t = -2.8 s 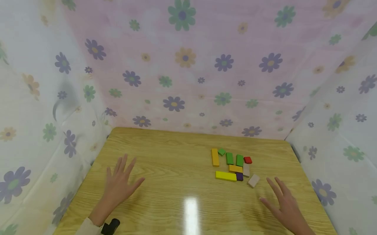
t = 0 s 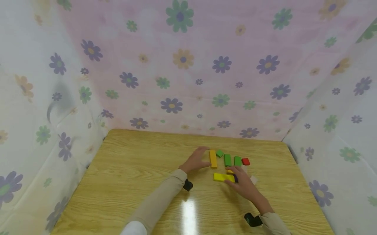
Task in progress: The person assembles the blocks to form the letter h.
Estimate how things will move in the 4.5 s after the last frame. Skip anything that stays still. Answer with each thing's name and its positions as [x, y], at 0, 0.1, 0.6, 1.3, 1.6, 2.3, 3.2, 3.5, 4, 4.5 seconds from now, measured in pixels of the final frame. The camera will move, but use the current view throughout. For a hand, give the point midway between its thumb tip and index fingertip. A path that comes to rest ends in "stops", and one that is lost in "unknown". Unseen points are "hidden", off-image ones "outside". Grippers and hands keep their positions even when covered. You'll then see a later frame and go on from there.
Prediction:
long orange block: [213, 159] [213, 159] [214, 160] [209, 159] [207, 160] [194, 173] [185, 199] [183, 203] [181, 208] [179, 212]
left hand: [214, 157] [216, 158] [219, 161] [214, 160] [211, 162] [199, 174] [189, 202] [188, 206] [186, 211] [184, 216]

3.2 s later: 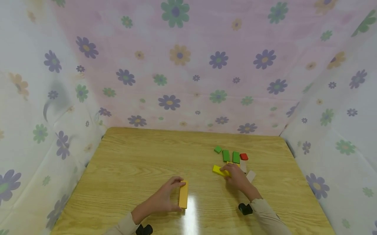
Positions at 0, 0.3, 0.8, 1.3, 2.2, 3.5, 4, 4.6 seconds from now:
long orange block: [184, 195] [182, 198] [181, 203] [178, 207] [178, 206] [178, 202] stops
long yellow block: [222, 172] [222, 172] [222, 172] [222, 171] [221, 173] [218, 176] [218, 177] [214, 175]
left hand: [189, 197] [187, 201] [185, 207] [183, 211] [183, 211] [182, 207] stops
right hand: [227, 175] [227, 175] [227, 175] [227, 175] [223, 176] [220, 178] [219, 179] [215, 178]

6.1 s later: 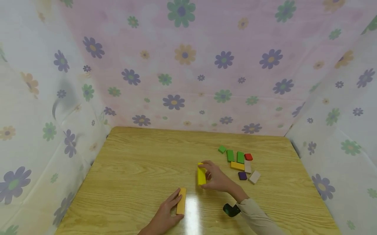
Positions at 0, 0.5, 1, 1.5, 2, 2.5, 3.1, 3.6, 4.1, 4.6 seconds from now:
long yellow block: [201, 174] [197, 174] [192, 174] [189, 175] [185, 178] stops
left hand: [186, 206] [187, 206] [187, 206] [186, 206] [186, 206] [187, 206] [186, 206] [186, 206] [187, 205] [187, 194]
right hand: [202, 177] [198, 177] [193, 177] [189, 177] [186, 180] [184, 179] [184, 179] [184, 179] [184, 180] [188, 175]

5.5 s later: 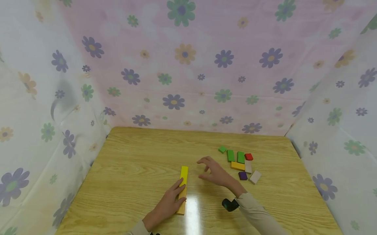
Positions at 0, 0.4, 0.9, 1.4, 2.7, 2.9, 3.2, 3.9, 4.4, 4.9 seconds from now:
right hand: [201, 170] [206, 169] [212, 167] [217, 167] [235, 172] [238, 172] [242, 171] [252, 171] [257, 174] [257, 177]

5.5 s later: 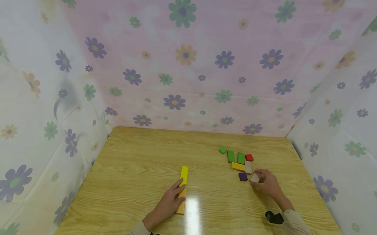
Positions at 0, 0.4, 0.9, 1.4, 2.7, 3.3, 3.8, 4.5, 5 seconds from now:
plain beige wooden block: [256, 178] [255, 177] [249, 175] [240, 172] [222, 166] [215, 164] [210, 164] [204, 163] [200, 162]
right hand: [256, 178] [256, 177] [250, 174] [241, 172] [223, 166] [216, 165] [210, 165] [205, 163] [202, 162]

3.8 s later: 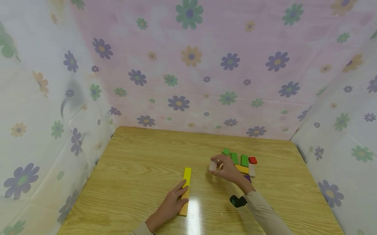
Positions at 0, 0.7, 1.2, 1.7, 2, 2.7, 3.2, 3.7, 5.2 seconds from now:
plain beige wooden block: [213, 166] [208, 165] [204, 163] [201, 163] [199, 162] [192, 161] [189, 161] stops
right hand: [214, 166] [208, 165] [205, 164] [202, 163] [200, 163] [193, 161] [190, 163] [190, 163] [206, 165]

